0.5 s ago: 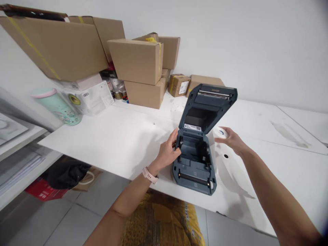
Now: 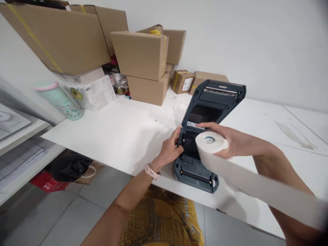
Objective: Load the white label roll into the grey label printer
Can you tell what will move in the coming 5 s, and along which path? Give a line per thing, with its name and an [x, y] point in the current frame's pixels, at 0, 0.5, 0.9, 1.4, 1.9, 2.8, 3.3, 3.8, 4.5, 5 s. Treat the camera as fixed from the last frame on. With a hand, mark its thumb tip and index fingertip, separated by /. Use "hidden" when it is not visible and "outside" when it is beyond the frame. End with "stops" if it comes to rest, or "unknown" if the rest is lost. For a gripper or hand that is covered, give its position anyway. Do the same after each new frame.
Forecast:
grey label printer: [200, 140] [198, 135] [199, 137] [198, 137] [199, 138] [199, 138] [213, 156] [206, 157] [202, 155] [202, 154]
large white label roll: [211, 140] [196, 148] stops
left hand: [181, 148]/[180, 125] [180, 148]/[179, 125] [181, 147]/[179, 126] [181, 147]/[180, 126] [181, 147]/[179, 128] [203, 70]/[213, 80] [198, 168]/[207, 152] [191, 177]/[197, 164] [173, 187]/[175, 184] [200, 196]/[191, 210]

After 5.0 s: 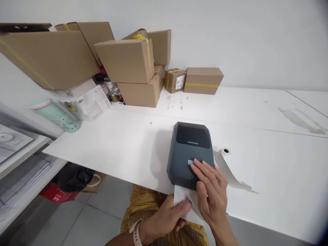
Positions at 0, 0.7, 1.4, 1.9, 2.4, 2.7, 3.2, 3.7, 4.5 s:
grey label printer: [191, 154] [190, 154] [190, 154] [190, 155] [190, 156] [191, 153] [192, 137] stops
left hand: [193, 199]/[187, 214] [157, 173]/[162, 183] [173, 183]/[165, 157] [179, 184]/[165, 157] [181, 186]/[166, 156] [169, 145]/[169, 128] [177, 150]/[174, 128] [173, 149]/[171, 129] [173, 149]/[169, 128]
right hand: [200, 180]/[192, 166] [199, 173]/[191, 164] [197, 178]/[192, 165] [195, 171]/[192, 167] [207, 187]/[209, 166] [230, 151]/[225, 122] [209, 91]/[230, 70] [181, 150]/[180, 136] unknown

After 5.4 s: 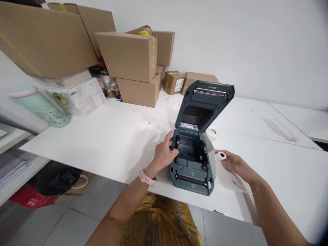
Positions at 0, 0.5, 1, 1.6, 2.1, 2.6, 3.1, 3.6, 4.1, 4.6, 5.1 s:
grey label printer: [195, 141] [194, 141] [195, 140] [193, 138] [193, 138] [194, 138] [195, 138] [195, 153] [194, 158] stops
small white paper roll: [221, 157] [191, 150] [189, 151] [186, 151] [187, 154] stops
left hand: [175, 151]/[172, 131] [174, 151]/[173, 132] [177, 151]/[175, 132] [177, 151]/[176, 132] [178, 151]/[176, 132] [184, 151]/[176, 131] [188, 186]/[170, 153] [187, 191]/[163, 154] [188, 198]/[162, 159] [183, 173]/[167, 151] [184, 195]/[183, 210]
right hand: [221, 163]/[214, 155] [189, 150]/[186, 145] [185, 152]/[185, 150] [189, 176]/[183, 164] [187, 185]/[181, 171] [187, 185]/[182, 170] [262, 105]/[261, 90] [215, 152]/[212, 139] [212, 191]/[207, 182] [215, 194]/[206, 183] [219, 199]/[201, 182]

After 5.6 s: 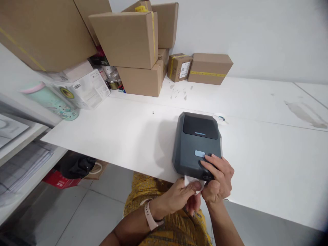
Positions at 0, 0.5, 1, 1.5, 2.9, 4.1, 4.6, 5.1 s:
grey label printer: [198, 146] [197, 144] [198, 145] [201, 140] [199, 129] [199, 130] [199, 129] [197, 125]
large white label roll: [221, 120] [221, 120] [221, 120] [221, 120] [221, 120] [220, 124] [216, 129] [192, 134]
small white paper roll: [191, 142] [191, 142] [191, 142] [191, 142] [191, 141] [224, 142] stops
left hand: [202, 180]/[197, 208] [200, 180]/[197, 197] [178, 171]/[172, 148] [173, 130]/[171, 116] [180, 139]/[173, 115] [181, 138]/[173, 115] [179, 139]/[175, 115] [178, 139]/[176, 116]
right hand: [216, 182]/[201, 163] [208, 160]/[199, 155] [208, 167]/[205, 156] [244, 149]/[244, 110] [188, 142]/[182, 137] [213, 128]/[214, 117] [211, 130]/[210, 115] [188, 140]/[186, 129]

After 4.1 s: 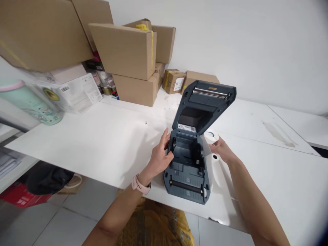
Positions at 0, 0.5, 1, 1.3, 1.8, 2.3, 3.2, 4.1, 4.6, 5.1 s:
grey label printer: [191, 145] [191, 144] [190, 140] [190, 141] [192, 144] [194, 145] [192, 160] stops
large white label roll: [210, 139] [208, 146] [184, 149] [185, 151] [186, 152] stops
left hand: [173, 153]/[166, 128] [171, 153]/[169, 128] [170, 153]/[170, 129] [172, 152]/[173, 131] [183, 156]/[190, 151] [203, 215]/[201, 170] [204, 236]/[195, 192] [179, 189]/[184, 171] [173, 211]/[174, 236] [182, 209]/[166, 225]
right hand: [204, 143]/[205, 132] [203, 148]/[202, 132] [180, 156]/[178, 143] [257, 84]/[251, 71] [241, 97]/[218, 96] [247, 98]/[221, 98] [241, 159]/[223, 142] [210, 204]/[198, 185] [214, 197]/[195, 185] [211, 194]/[195, 186]

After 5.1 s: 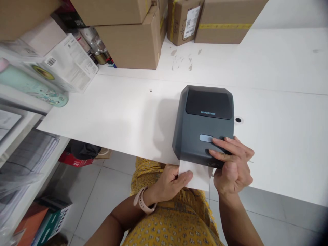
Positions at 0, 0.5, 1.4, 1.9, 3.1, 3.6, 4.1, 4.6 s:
grey label printer: [205, 126] [205, 124] [203, 129] [210, 123] [205, 105] [206, 106] [207, 104] [205, 106]
large white label roll: [200, 119] [200, 119] [200, 119] [200, 119] [200, 119] [198, 117] [235, 118] [257, 100]
left hand: [193, 174]/[177, 186] [192, 158]/[188, 129] [186, 164]/[173, 131] [169, 108]/[170, 84] [184, 121]/[180, 98] stops
right hand: [230, 161]/[209, 154] [211, 151]/[201, 140] [206, 155]/[202, 140] unknown

